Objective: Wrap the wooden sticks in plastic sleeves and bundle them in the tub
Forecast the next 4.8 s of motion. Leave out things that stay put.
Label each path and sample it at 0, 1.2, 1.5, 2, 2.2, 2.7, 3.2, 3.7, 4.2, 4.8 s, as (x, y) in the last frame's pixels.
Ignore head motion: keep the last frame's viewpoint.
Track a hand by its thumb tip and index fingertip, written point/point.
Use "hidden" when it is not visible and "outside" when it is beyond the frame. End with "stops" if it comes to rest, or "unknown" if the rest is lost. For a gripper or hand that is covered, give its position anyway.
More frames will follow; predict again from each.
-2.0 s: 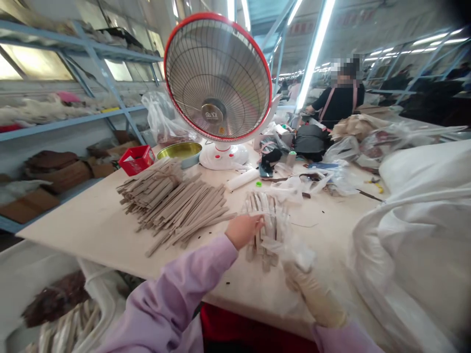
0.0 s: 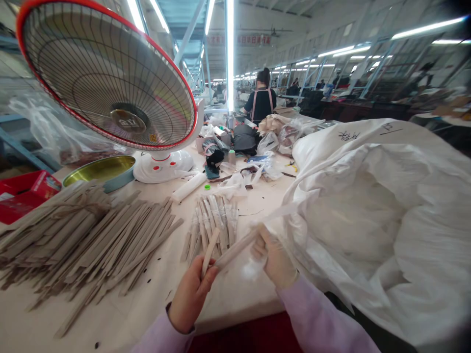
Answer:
bunch of clear plastic sleeves: (256, 259) (324, 262) (339, 282) (264, 291) (259, 273) (258, 269) (254, 270) (247, 268) (254, 258) (260, 263)
flat wooden stick: (237, 248) (205, 232) hidden hidden hidden hidden hidden hidden hidden hidden
flat wooden stick: (210, 252) (201, 229) (213, 232) (239, 239) (237, 250) (232, 248) (237, 260) (235, 256) (239, 247) (227, 233)
left hand: (220, 264)/(218, 265) (211, 236)/(214, 230) (272, 269)/(270, 263) (248, 254)/(242, 260) (247, 261)/(241, 259) (230, 257)/(233, 265) (229, 268)/(231, 271) (229, 270)/(229, 268) (222, 272)/(217, 287) (227, 245)/(229, 250)
right hand: (245, 239)/(245, 247) (338, 227)/(326, 222) (363, 239)/(349, 230) (270, 255)/(263, 262) (254, 249)/(258, 255) (252, 237)/(256, 245) (253, 233)/(255, 246) (243, 246)/(248, 255) (248, 241)/(254, 259) (259, 234)/(253, 231)

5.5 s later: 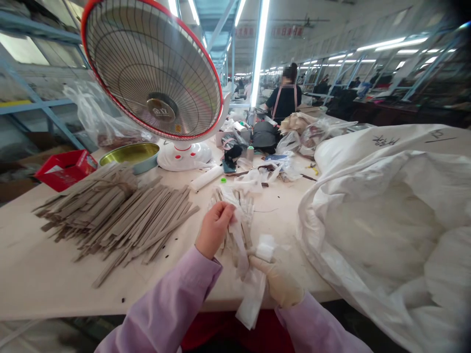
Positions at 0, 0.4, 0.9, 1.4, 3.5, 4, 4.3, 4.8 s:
bunch of clear plastic sleeves: (256, 277) (273, 278) (272, 268) (273, 236) (256, 246) (259, 248) (266, 242) (268, 242)
flat wooden stick: (169, 229) (169, 229) (182, 219) (243, 237) hidden hidden hidden hidden
left hand: (235, 208)/(234, 218) (242, 235)/(249, 235) (189, 224)/(190, 219) (231, 243)/(231, 256) (251, 239)/(249, 245) (175, 227)/(175, 224) (176, 229)/(173, 228) (220, 250)/(213, 257)
right hand: (250, 256)/(245, 253) (265, 244)/(259, 247) (268, 236)/(272, 252) (277, 209)/(275, 221) (257, 232)/(254, 238) (250, 232)/(253, 243) (257, 226)/(258, 237) (271, 217)/(268, 229)

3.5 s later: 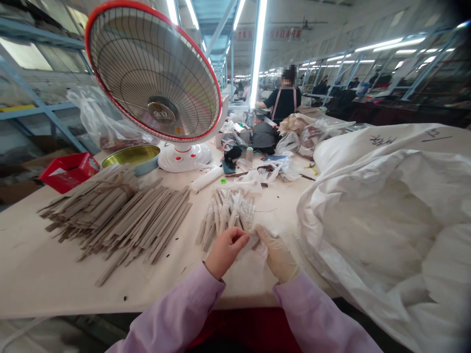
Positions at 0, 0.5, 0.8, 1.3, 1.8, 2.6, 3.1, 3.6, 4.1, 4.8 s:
bunch of clear plastic sleeves: (256, 245) (258, 246) (266, 241) (267, 240) (263, 237) (261, 235) (252, 242) (253, 242) (265, 245) (257, 244)
flat wooden stick: hidden hidden hidden (243, 244) (251, 231) (254, 232) hidden hidden hidden hidden
flat wooden stick: hidden hidden hidden (225, 236) (234, 226) (234, 232) (219, 209) (236, 222) (245, 246) (247, 237)
left hand: (250, 238)/(249, 244) (177, 227)/(177, 224) (178, 230)/(175, 229) (220, 249)/(214, 256) (237, 245)/(233, 248) (235, 248)/(228, 259) (222, 217)/(225, 220) (238, 235)/(239, 238) (236, 254)/(235, 250) (237, 250)/(234, 236)
right hand: (256, 231)/(253, 236) (249, 231)/(252, 241) (256, 226)/(258, 236) (270, 216)/(267, 228) (248, 231)/(251, 242) (258, 225)/(252, 232) (261, 221)/(256, 218) (248, 234)/(247, 237) (264, 220)/(263, 229) (250, 230)/(251, 240)

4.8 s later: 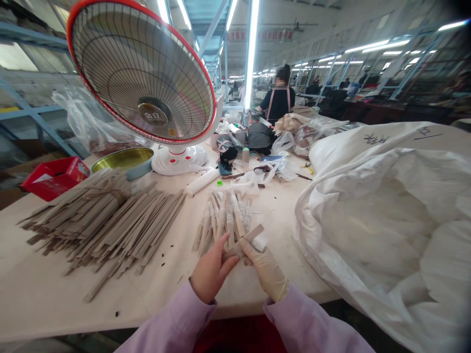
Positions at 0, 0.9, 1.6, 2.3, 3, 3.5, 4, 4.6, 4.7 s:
bunch of clear plastic sleeves: (255, 249) (246, 247) (239, 240) (253, 236) (262, 238) (254, 240) (246, 245) stops
flat wooden stick: (244, 242) (245, 232) hidden hidden hidden hidden hidden hidden hidden
flat wooden stick: hidden hidden hidden hidden (237, 243) (244, 229) (248, 233) hidden hidden
flat wooden stick: hidden hidden hidden hidden (232, 234) (231, 229) (228, 230) (216, 204) (213, 204)
left hand: (234, 256)/(230, 241) (223, 250)/(222, 259) (230, 241)/(230, 246) (174, 223)/(172, 222) (218, 261)/(210, 268) (226, 255)/(219, 263) (226, 258)/(216, 266) (212, 217)/(214, 221) (212, 218)/(214, 221)
right hand: (247, 235)/(248, 244) (251, 228)/(251, 246) (244, 229)/(237, 229) (243, 230)/(246, 239) (256, 220)/(260, 232) (237, 239)/(237, 249) (244, 233)/(243, 248) (254, 221)/(249, 219) (255, 220)/(250, 220)

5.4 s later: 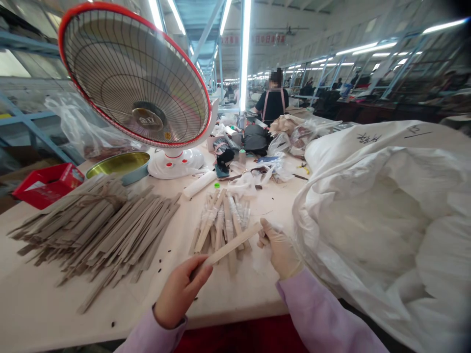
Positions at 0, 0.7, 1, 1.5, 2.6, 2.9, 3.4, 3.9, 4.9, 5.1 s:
bunch of clear plastic sleeves: (266, 239) (253, 251) (259, 250) (263, 247) (247, 239) (253, 244) (259, 237) (268, 234) (252, 238) (248, 245)
flat wooden stick: hidden hidden hidden hidden hidden hidden (180, 214) (229, 251) (228, 211) hidden
flat wooden stick: hidden hidden hidden hidden hidden hidden hidden (205, 242) (220, 215) (217, 204)
left hand: (211, 264)/(214, 261) (223, 263)/(220, 253) (220, 268)/(221, 256) (229, 265)/(226, 269) (226, 243)/(230, 246) (163, 229)/(165, 226) (173, 231)/(173, 234) (208, 264)/(203, 272) (218, 229)/(217, 232) (213, 217)/(216, 221)
right hand: (264, 219)/(266, 232) (247, 237)/(246, 250) (249, 237)/(254, 253) (254, 235)/(252, 253) (239, 244)/(240, 249) (243, 236)/(249, 246) (250, 228)/(255, 239) (258, 225)/(264, 242) (247, 228)/(243, 231) (253, 223)/(246, 223)

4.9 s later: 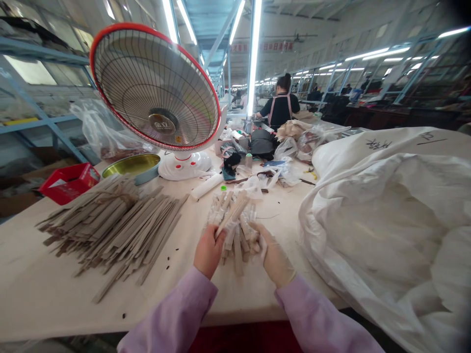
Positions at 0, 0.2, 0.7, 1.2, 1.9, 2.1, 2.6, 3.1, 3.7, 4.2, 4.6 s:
bunch of clear plastic sleeves: (258, 240) (254, 247) (261, 245) (280, 236) (264, 252) (271, 247) (259, 243) (255, 242) (255, 249) (250, 256) (259, 243)
flat wooden stick: (226, 218) (223, 206) (244, 229) (248, 251) (258, 244) (259, 246) (242, 225) hidden hidden hidden hidden
left hand: (224, 231)/(223, 234) (219, 219)/(222, 224) (242, 250)/(240, 256) (234, 272)/(233, 286) (231, 270)/(225, 282) (238, 272)/(232, 287) (221, 248)/(225, 242) (244, 245)/(245, 251) (241, 264)/(246, 261) (233, 271)/(240, 268) (169, 236)/(167, 234)
right hand: (252, 231)/(248, 234) (259, 226)/(252, 226) (249, 239)/(249, 248) (270, 223)/(270, 238) (257, 243)/(247, 243) (267, 233)/(257, 243) (264, 228)/(255, 236) (266, 228)/(254, 226) (256, 232)/(260, 246) (246, 249)/(248, 257) (248, 244)/(251, 259)

